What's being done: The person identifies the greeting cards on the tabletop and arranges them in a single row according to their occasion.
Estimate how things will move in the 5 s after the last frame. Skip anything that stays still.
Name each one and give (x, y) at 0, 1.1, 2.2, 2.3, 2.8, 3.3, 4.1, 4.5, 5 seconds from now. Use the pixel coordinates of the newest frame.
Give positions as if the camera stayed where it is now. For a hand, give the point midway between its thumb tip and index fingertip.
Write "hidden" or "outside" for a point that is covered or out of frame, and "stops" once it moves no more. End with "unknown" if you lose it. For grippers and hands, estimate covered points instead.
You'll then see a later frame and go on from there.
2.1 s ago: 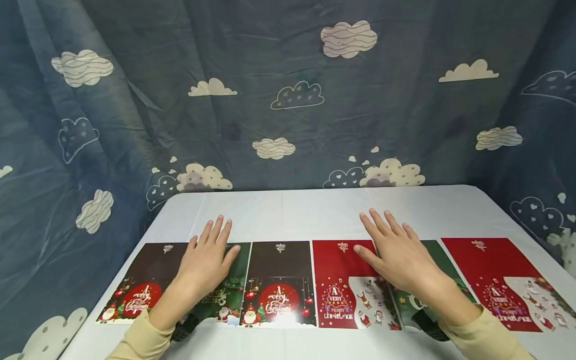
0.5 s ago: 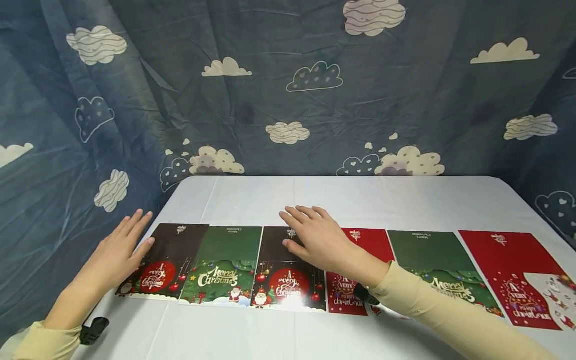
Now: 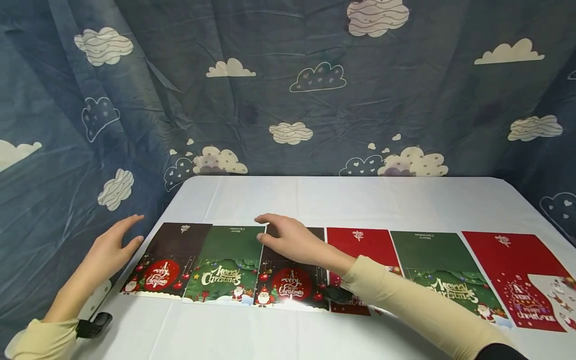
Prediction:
dark brown Christmas card: (169, 257) (169, 257) (169, 255) (168, 255) (170, 247) (184, 230) (199, 199) (206, 196) (207, 198)
left hand: (154, 227) (157, 243) (151, 238) (150, 238) (150, 228) (156, 214) (172, 181) (180, 174) (185, 176)
right hand: (264, 228) (214, 248) (207, 250) (207, 250) (208, 236) (222, 216) (235, 184) (242, 181) (245, 182)

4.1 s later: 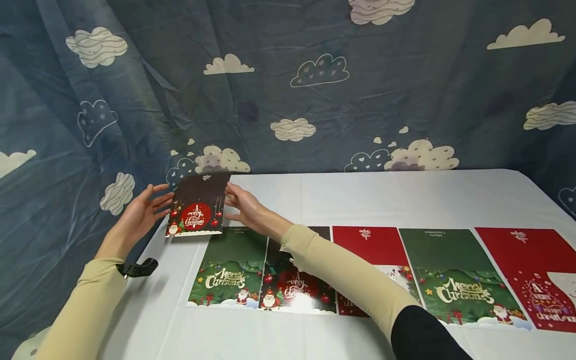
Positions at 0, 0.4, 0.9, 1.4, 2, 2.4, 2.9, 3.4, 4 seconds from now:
left hand: (173, 184) (181, 175) (186, 178) (184, 185) (188, 185) (185, 188) (193, 192) (207, 190) (223, 198)

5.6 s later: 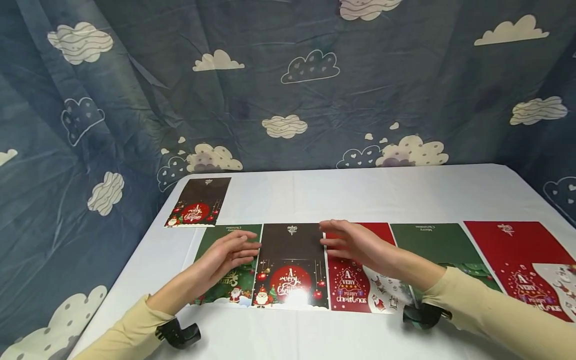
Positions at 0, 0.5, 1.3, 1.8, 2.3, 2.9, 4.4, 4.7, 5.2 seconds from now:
left hand: (261, 237) (264, 248) (266, 246) (259, 242) (258, 242) (265, 244) (253, 239) (258, 242) (269, 246)
right hand: (332, 225) (339, 238) (339, 244) (337, 243) (338, 243) (336, 253) (334, 246) stops

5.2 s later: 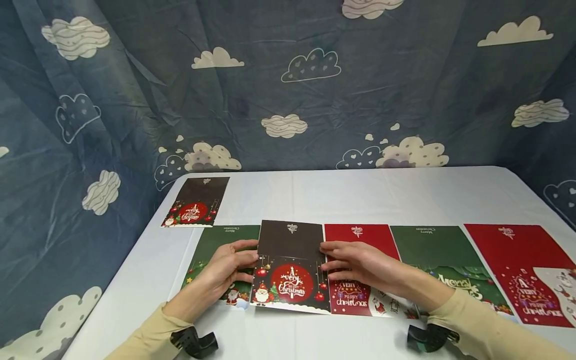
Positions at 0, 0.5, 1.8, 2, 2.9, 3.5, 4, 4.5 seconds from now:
dark brown Christmas card: (292, 262) (287, 261) (282, 240) (278, 237) (259, 214) (250, 202) (248, 193) (247, 194)
left hand: (267, 247) (263, 249) (254, 230) (249, 225) (231, 197) (218, 186) (218, 180) (218, 180)
right hand: (334, 247) (335, 249) (332, 222) (327, 218) (304, 195) (292, 183) (289, 173) (288, 171)

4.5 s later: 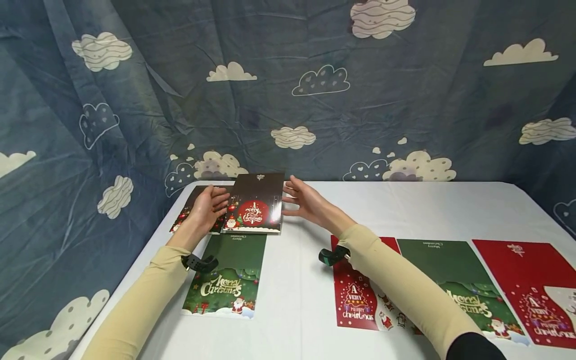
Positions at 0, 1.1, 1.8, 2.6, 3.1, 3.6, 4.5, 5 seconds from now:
left hand: (227, 188) (230, 196) (230, 200) (249, 210) (267, 220) (293, 237) (330, 261) (327, 256)
right hand: (296, 180) (293, 192) (295, 195) (311, 210) (348, 223) (378, 238) (418, 261) (423, 258)

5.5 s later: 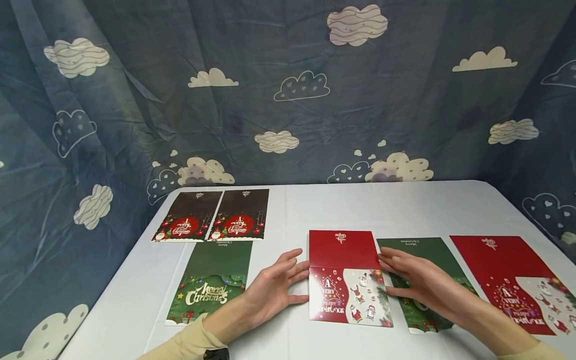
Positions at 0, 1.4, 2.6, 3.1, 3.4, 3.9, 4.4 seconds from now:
red Christmas card: (347, 274) (308, 228) (294, 212) stops
left hand: (306, 253) (274, 215) (267, 196) (272, 195) (274, 195) (272, 197) (284, 208)
right hand: (392, 252) (350, 204) (332, 187) (329, 189) (329, 192) (329, 195) (347, 200)

